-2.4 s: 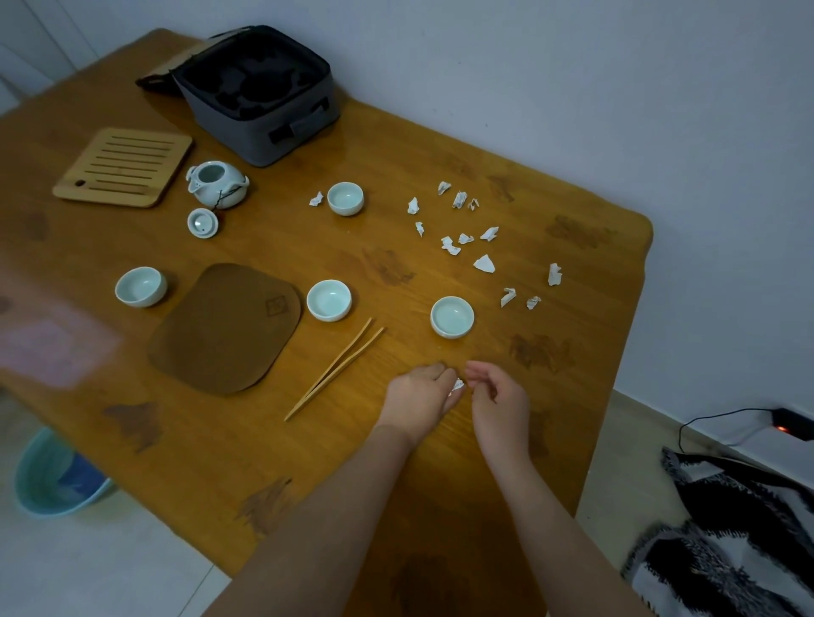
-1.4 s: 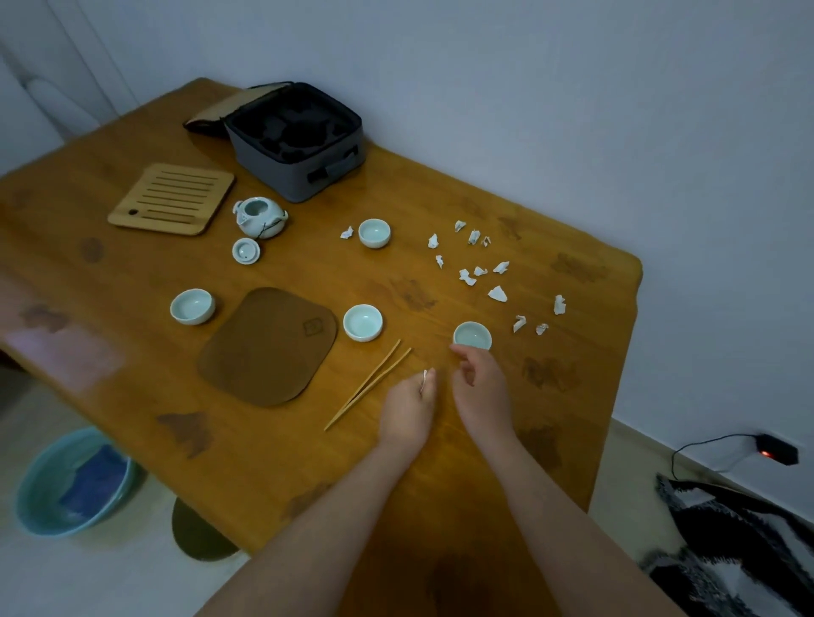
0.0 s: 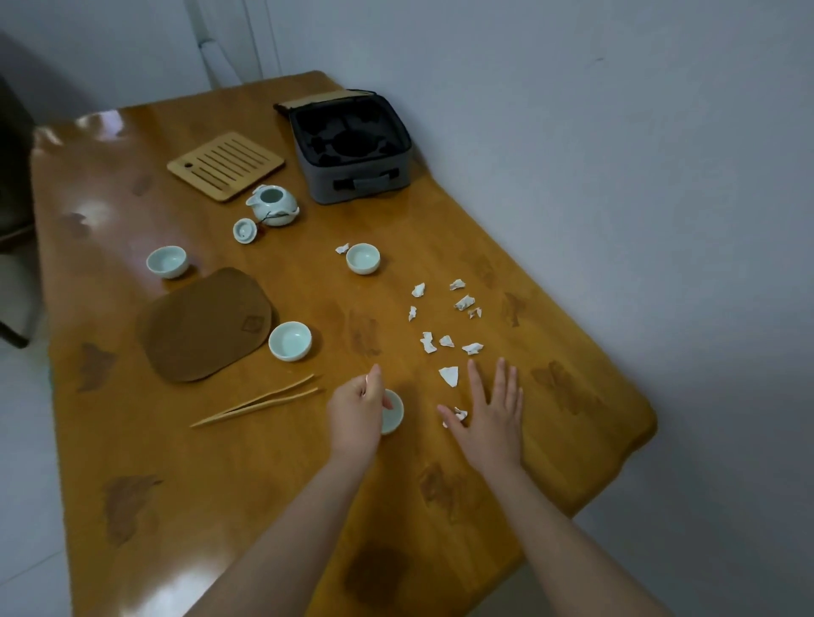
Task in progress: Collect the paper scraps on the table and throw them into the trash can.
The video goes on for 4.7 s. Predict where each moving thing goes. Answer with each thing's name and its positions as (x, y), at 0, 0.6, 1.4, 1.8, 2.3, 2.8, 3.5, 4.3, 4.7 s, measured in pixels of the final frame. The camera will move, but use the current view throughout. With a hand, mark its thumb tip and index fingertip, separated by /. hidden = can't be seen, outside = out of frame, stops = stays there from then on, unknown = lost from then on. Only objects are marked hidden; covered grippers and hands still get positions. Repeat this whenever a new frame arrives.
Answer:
bunch of white paper scraps: (450, 343) (438, 331) (420, 291) (426, 293) (403, 295) (454, 279) (424, 317) stops
left hand: (372, 366)/(388, 405) (355, 346)/(368, 384) (357, 306)/(376, 337) (359, 313)/(378, 344) (349, 324)/(367, 355) (355, 330)/(375, 357) (370, 339)/(391, 367) (316, 367)/(336, 400) (315, 374)/(338, 405)
right hand: (439, 401)/(477, 358) (413, 339)/(445, 295) (410, 302)/(409, 293) (409, 288)/(425, 306) (393, 302)/(402, 293) (447, 266)/(448, 274) (418, 327)/(430, 327) (407, 318)/(422, 323) (419, 323)/(425, 337)

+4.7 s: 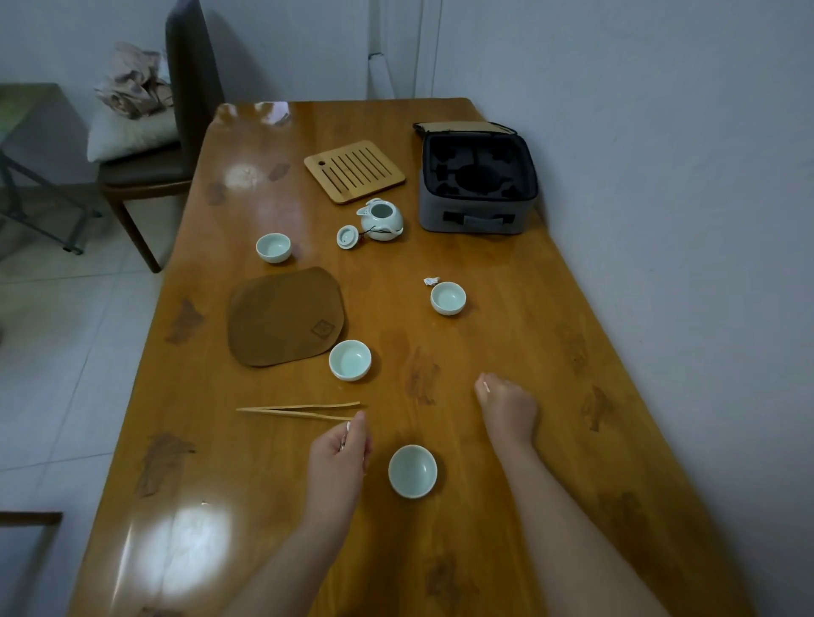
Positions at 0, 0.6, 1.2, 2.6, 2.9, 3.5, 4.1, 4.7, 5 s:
bunch of white paper scraps: (487, 387) (524, 413) (510, 406) (308, 454) (182, 488) (77, 406) (83, 336) (94, 300) (138, 332)
left hand: (359, 412)/(370, 454) (406, 409)/(424, 447) (391, 414)/(409, 452) (234, 457)/(234, 491) (191, 440)/(202, 466) (94, 376)/(107, 397) (102, 294)/(112, 301) (125, 289)/(114, 287) (157, 326)/(160, 327)
right hand: (484, 385)/(486, 404) (518, 396)/(526, 425) (495, 411)/(497, 437) (323, 418)/(305, 463) (198, 466)/(155, 490) (78, 392)/(58, 399) (106, 324)/(84, 328) (105, 291)/(103, 285) (148, 325)/(145, 318)

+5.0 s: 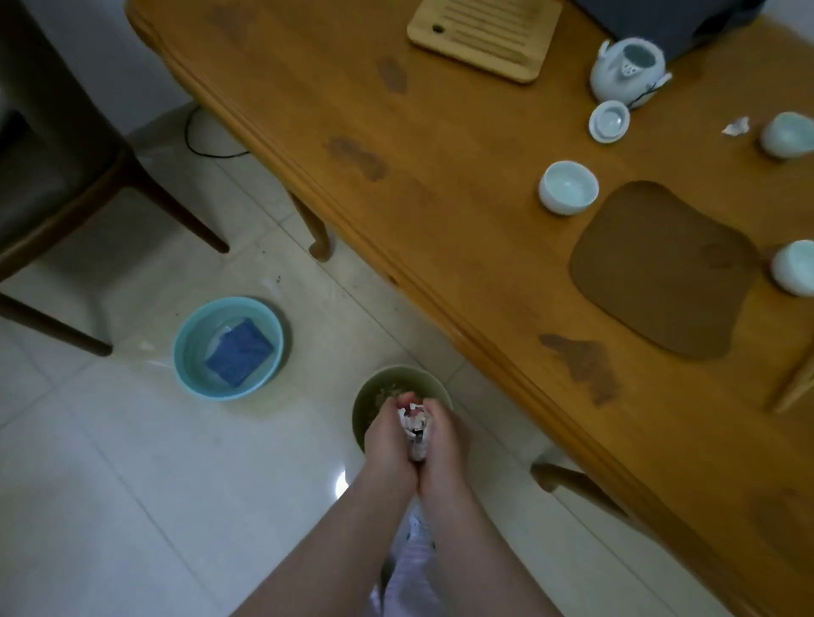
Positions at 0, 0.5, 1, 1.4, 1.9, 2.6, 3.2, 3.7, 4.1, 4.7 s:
bunch of white paper scraps: (415, 429) (407, 425) (402, 415) stops
single white paper scrap: (736, 126) (736, 126) (736, 126) (736, 126) (736, 126) (736, 126) (709, 121) (681, 117) (574, 128) (419, 340)
left hand: (403, 403)/(422, 401) (390, 415)/(407, 414) (374, 396)/(394, 398) (345, 329)/(364, 332) (627, 5)/(580, 54) (734, 38)/(730, 4) (705, 42)/(718, 15) (661, 85)/(663, 66) (586, 119)/(575, 119) (403, 341)/(401, 325)
right hand: (415, 411)/(404, 405) (421, 417)/(405, 416) (421, 399)/(404, 400) (414, 334)/(387, 334) (702, 69)/(644, 83) (725, 102)/(742, 88) (727, 128)/(712, 126) (697, 103)/(716, 80) (594, 121)/(602, 95) (418, 345)/(427, 323)

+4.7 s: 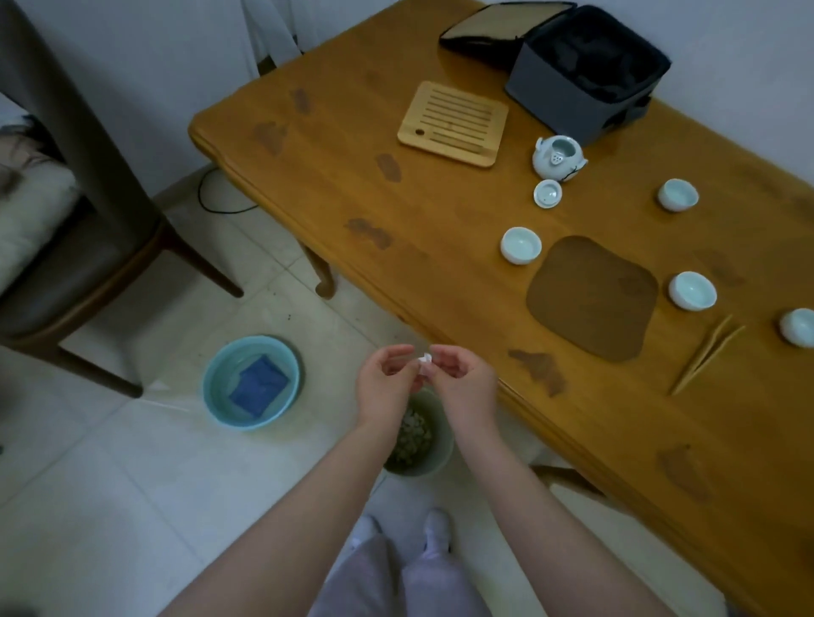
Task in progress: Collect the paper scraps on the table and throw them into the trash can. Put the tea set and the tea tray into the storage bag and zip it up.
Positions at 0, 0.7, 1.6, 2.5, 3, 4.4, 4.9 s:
single white paper scrap: (425, 360) (418, 403) hidden hidden hidden hidden hidden
pale green teacup: (520, 246) (520, 246) (520, 246) (516, 243) (519, 215) (565, 111) (587, 84)
gray storage bag: (588, 72) (588, 72) (588, 72) (588, 72) (588, 72) (531, 78) (527, 71)
left hand: (415, 362)/(412, 351) (389, 425)/(385, 407) (366, 217)/(367, 196) (476, 185)/(480, 167) (534, 93)/(515, 97) (480, 69)/(473, 65) (444, 74)/(437, 47)
right hand: (425, 363)/(430, 348) (436, 424)/(434, 416) (436, 222)/(431, 202) (497, 250)/(529, 214) (498, 197)/(521, 195) (546, 92)/(583, 91) (566, 74)/(609, 60)

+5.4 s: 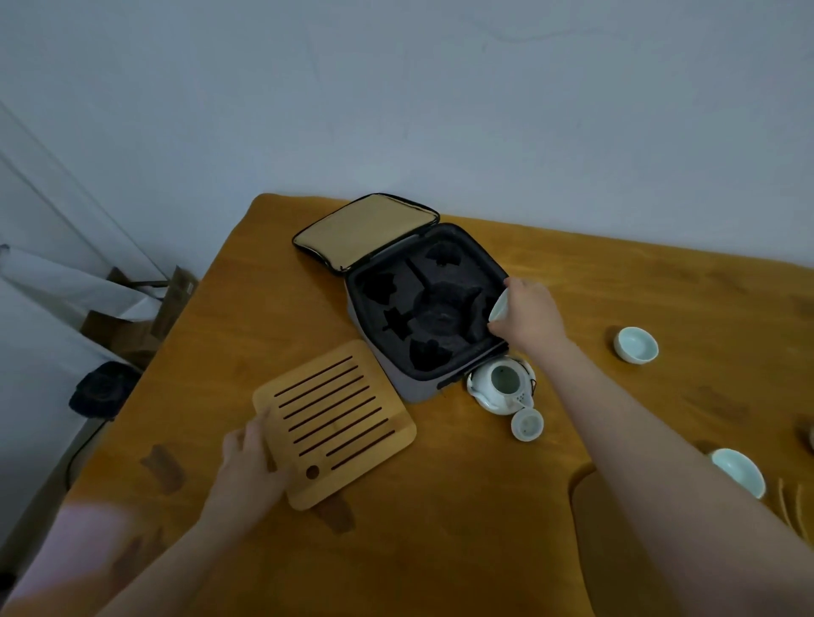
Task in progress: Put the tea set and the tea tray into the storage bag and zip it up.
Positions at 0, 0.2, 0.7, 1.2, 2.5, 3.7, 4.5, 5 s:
pale green teacup: (739, 472) (739, 472) (739, 472) (739, 472) (739, 472) (739, 472) (726, 471) (725, 463)
slatted bamboo tea tray: (334, 421) (334, 421) (331, 421) (315, 386) (321, 387) (328, 397) stops
left hand: (299, 469)/(265, 409) (285, 455)/(246, 424) (275, 436)/(251, 420) (255, 393)/(253, 387) (317, 430)/(274, 405) (546, 441)/(568, 398) (638, 382)/(651, 332) (640, 366)/(623, 331)
right hand: (493, 324)/(508, 290) (492, 325)/(495, 291) (485, 334)/(491, 295) (489, 328)/(490, 295) (510, 317)/(498, 320) (601, 414)/(596, 382) (710, 483)/(709, 440) (694, 468)/(706, 424)

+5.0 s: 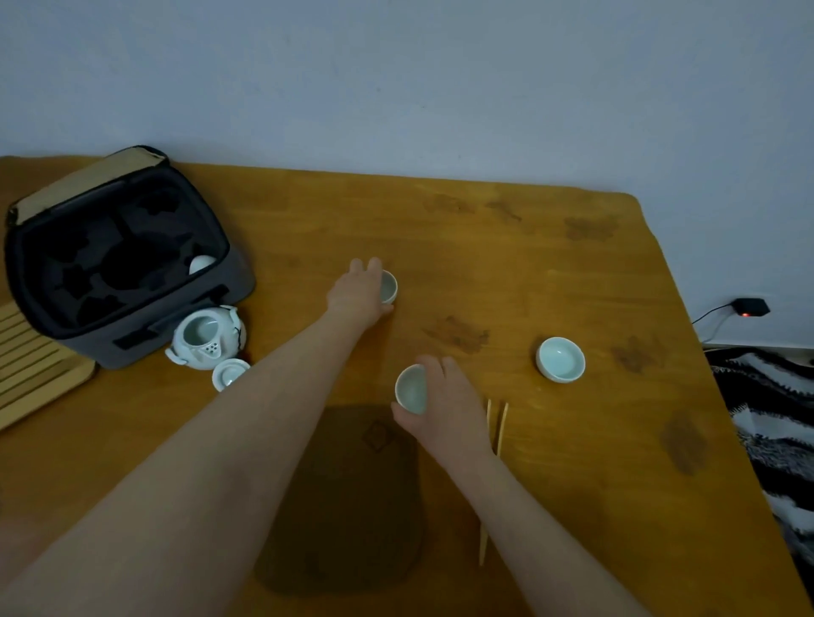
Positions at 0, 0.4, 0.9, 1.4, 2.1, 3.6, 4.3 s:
pale green teacup: (383, 288) (265, 290) (37, 277) (58, 239) (82, 244) stops
pale green teacup: (415, 389) (290, 351) (42, 311) (14, 299) (38, 297) hidden (94, 323)
left hand: (388, 303)/(372, 268) (288, 305)/(257, 270) (46, 290)/(14, 249) (52, 256)/(46, 216) (60, 253)/(80, 206) (108, 291)/(113, 288) (427, 353)/(428, 349)
right hand: (391, 399)/(416, 352) (268, 359)/(317, 309) (55, 326)/(114, 273) (46, 297)/(92, 312) (83, 284)/(110, 284) (135, 299)/(147, 279) (447, 360)/(454, 328)

